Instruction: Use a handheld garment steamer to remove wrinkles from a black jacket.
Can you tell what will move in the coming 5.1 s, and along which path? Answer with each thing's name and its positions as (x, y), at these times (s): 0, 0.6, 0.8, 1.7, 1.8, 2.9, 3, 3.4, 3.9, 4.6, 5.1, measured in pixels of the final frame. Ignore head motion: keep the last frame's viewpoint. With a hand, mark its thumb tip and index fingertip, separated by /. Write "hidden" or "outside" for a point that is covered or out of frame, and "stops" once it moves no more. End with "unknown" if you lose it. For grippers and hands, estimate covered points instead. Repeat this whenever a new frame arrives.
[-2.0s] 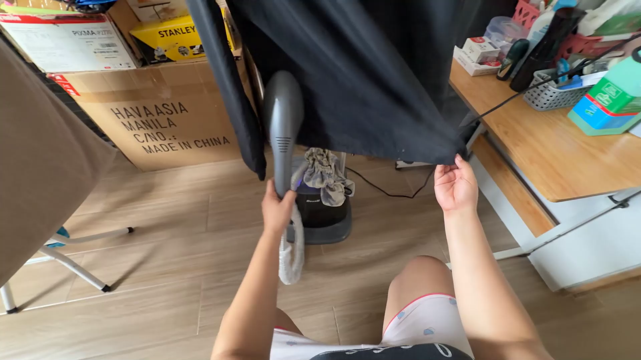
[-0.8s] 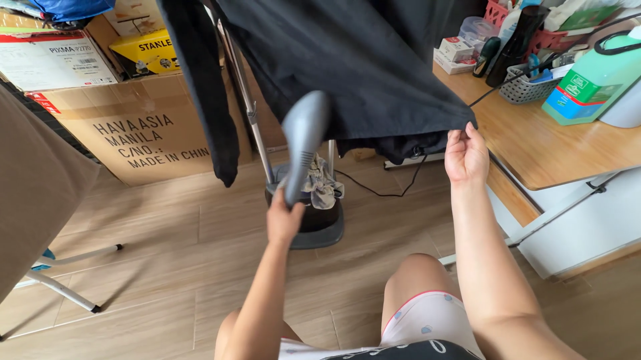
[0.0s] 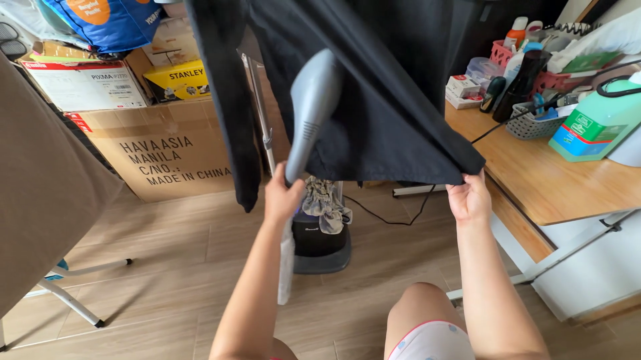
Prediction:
gray garment steamer wand: (311, 115) (271, 130) (271, 72) outside outside (346, 74) (365, 43) (356, 86) (301, 104) (301, 67) (445, 37)
black hooded jacket: (356, 80) (324, 97) (312, 90) outside outside outside (291, 13) (289, 45) (310, 36) (351, 19) outside
left hand: (298, 178)/(288, 160) (252, 202)/(242, 180) (247, 149)/(235, 128) outside outside (296, 133)/(289, 110) (315, 113)/(302, 89) (321, 150)/(304, 124) (284, 172)/(272, 160) (295, 148)/(287, 135) (388, 106)/(379, 87)
right hand: (465, 176)/(473, 152) (418, 180)/(390, 175) (408, 187)/(393, 180) (346, 110)/(339, 115) (348, 81)/(339, 78) (408, 150)/(404, 145) (399, 163)/(390, 163) (397, 149)/(383, 158) (396, 102)/(390, 104) (573, 1)/(573, 7) outside

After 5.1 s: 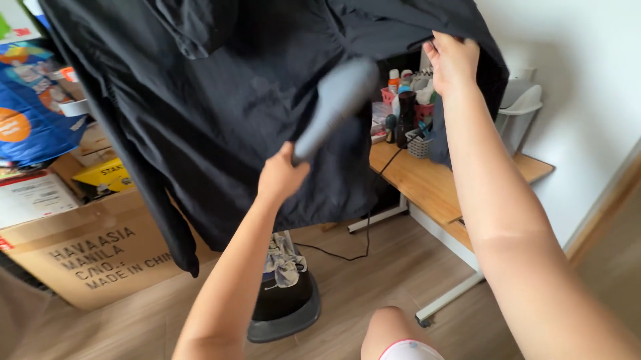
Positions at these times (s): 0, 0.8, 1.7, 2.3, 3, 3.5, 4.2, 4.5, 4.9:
gray garment steamer wand: (334, 106) (327, 218) (290, 161) (297, 100) (292, 54) (511, 92) outside (548, 56) (341, 4)
black hooded jacket: (255, 90) (242, 127) (191, 77) (151, 35) (158, 8) outside outside outside (233, 42)
left hand: (308, 168)/(296, 153) (300, 262)/(294, 248) (270, 236)/(260, 217) (276, 183)/(258, 165) (265, 128)/(249, 115) (453, 162)/(438, 140) (621, 211)/(573, 176) (560, 152)/(517, 143) (361, 103)/(316, 89)
right hand: (436, 26)/(441, 22) (454, 94)/(442, 94) (412, 142)/(420, 120) (397, 132)/(395, 86) (539, 126)/(547, 102) outside outside outside outside

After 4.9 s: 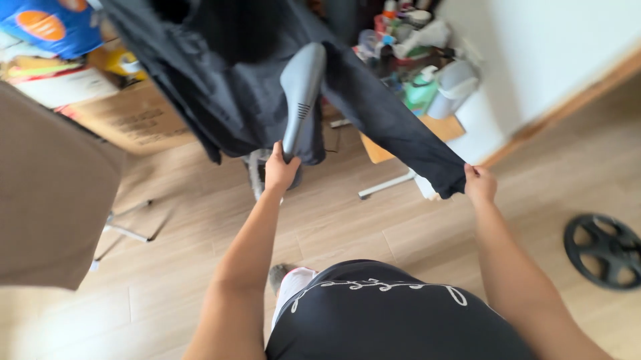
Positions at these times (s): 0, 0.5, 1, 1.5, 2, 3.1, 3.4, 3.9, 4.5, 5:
gray garment steamer wand: (301, 97) (268, 124) (253, 155) (194, 67) (183, 94) (59, 141) (114, 88) (107, 122) (18, 164) (16, 152)
black hooded jacket: (245, 65) (210, 70) (260, 64) (255, 66) (212, 58) (138, 63) (132, 66) (133, 76) (126, 74) (121, 83)
left hand: (298, 158)/(284, 141) (273, 186)/(254, 172) (178, 146)/(164, 136) (109, 165)/(113, 170) (44, 194)/(37, 189) outside outside outside outside outside
right hand: (461, 166)/(470, 166) (263, 168)/(264, 164) (246, 187)/(252, 182) (192, 113)/(205, 109) (191, 134)/(207, 129) (91, 169)/(107, 159) (125, 127)/(138, 123) (111, 158)/(125, 151) (54, 188)/(73, 178) (48, 181)/(68, 172)

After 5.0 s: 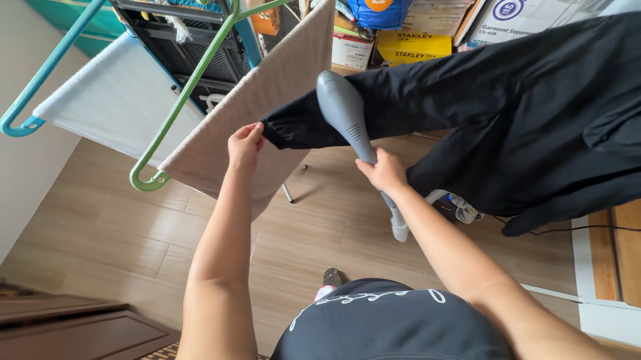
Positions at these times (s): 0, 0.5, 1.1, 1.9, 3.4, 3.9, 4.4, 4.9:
gray garment steamer wand: (348, 115) (416, 94) (397, 119) (335, 131) (480, 127) (441, 177) (423, 196) (421, 188)
black hooded jacket: (546, 125) (547, 114) (534, 114) (529, 125) (518, 141) (503, 151) stops
left hand: (261, 124)/(264, 125) (254, 120)/(258, 119) (245, 117)/(247, 116) (239, 118)/(244, 119) (347, 181)/(340, 165) (456, 227)/(450, 216) (449, 225)/(441, 218) (448, 214)/(440, 208)
right hand: (358, 159)/(370, 155) (405, 141)/(417, 141) (383, 162)/(395, 161) (341, 175)/(351, 171) (444, 167)/(453, 165) (468, 229)/(474, 210) (465, 226)/(466, 216) (469, 211)/(475, 192)

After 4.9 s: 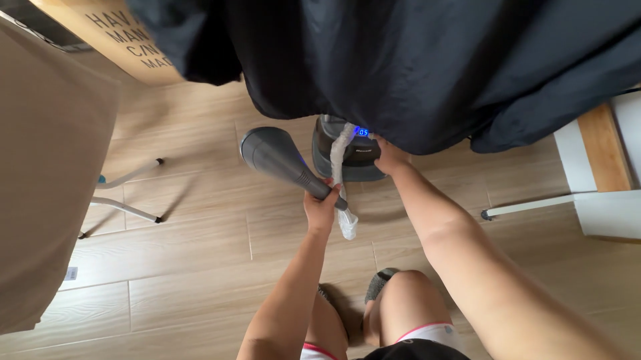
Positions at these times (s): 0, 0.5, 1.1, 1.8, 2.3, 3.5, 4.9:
gray garment steamer wand: (285, 163) (281, 148) (281, 146) (125, 108) hidden hidden outside
black hooded jacket: (401, 60) (401, 60) (401, 60) (401, 60) (401, 60) (524, 41) outside
left hand: (338, 187)/(327, 182) (335, 179)/(326, 175) (334, 181)/(325, 178) (278, 189)/(264, 175) (138, 149)/(66, 100) outside outside
right hand: (377, 161)/(377, 132) (373, 160)/(381, 131) (361, 141)/(368, 117) (350, 215)/(344, 196) (358, 169)/(329, 84) (300, 64)/(344, 67) (310, 78)/(347, 57)

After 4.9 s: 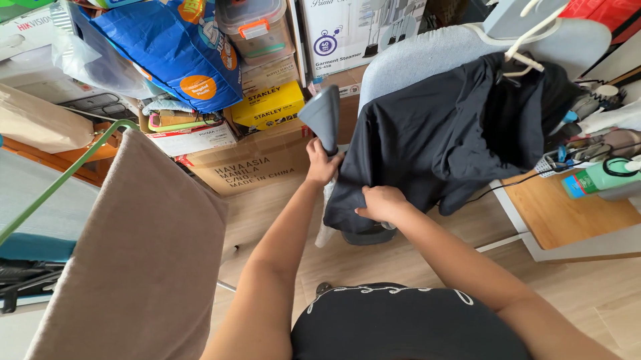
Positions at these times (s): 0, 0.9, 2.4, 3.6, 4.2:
gray garment steamer wand: (324, 120) (319, 130) (401, 191) stops
black hooded jacket: (451, 140) (437, 127) (491, 148) (523, 189) outside
white plastic hanger: (519, 57) (519, 57) (519, 57) (466, 58) (391, 282)
left hand: (342, 154)/(321, 136) (334, 162)/(322, 150) (499, 268)/(468, 229) (548, 68)/(505, 50) (398, 346)/(411, 329)
right hand: (359, 211)/(371, 198) (358, 214)/(354, 195) (550, 257)/(551, 216) (588, 170)/(586, 149) (515, 253)/(512, 211)

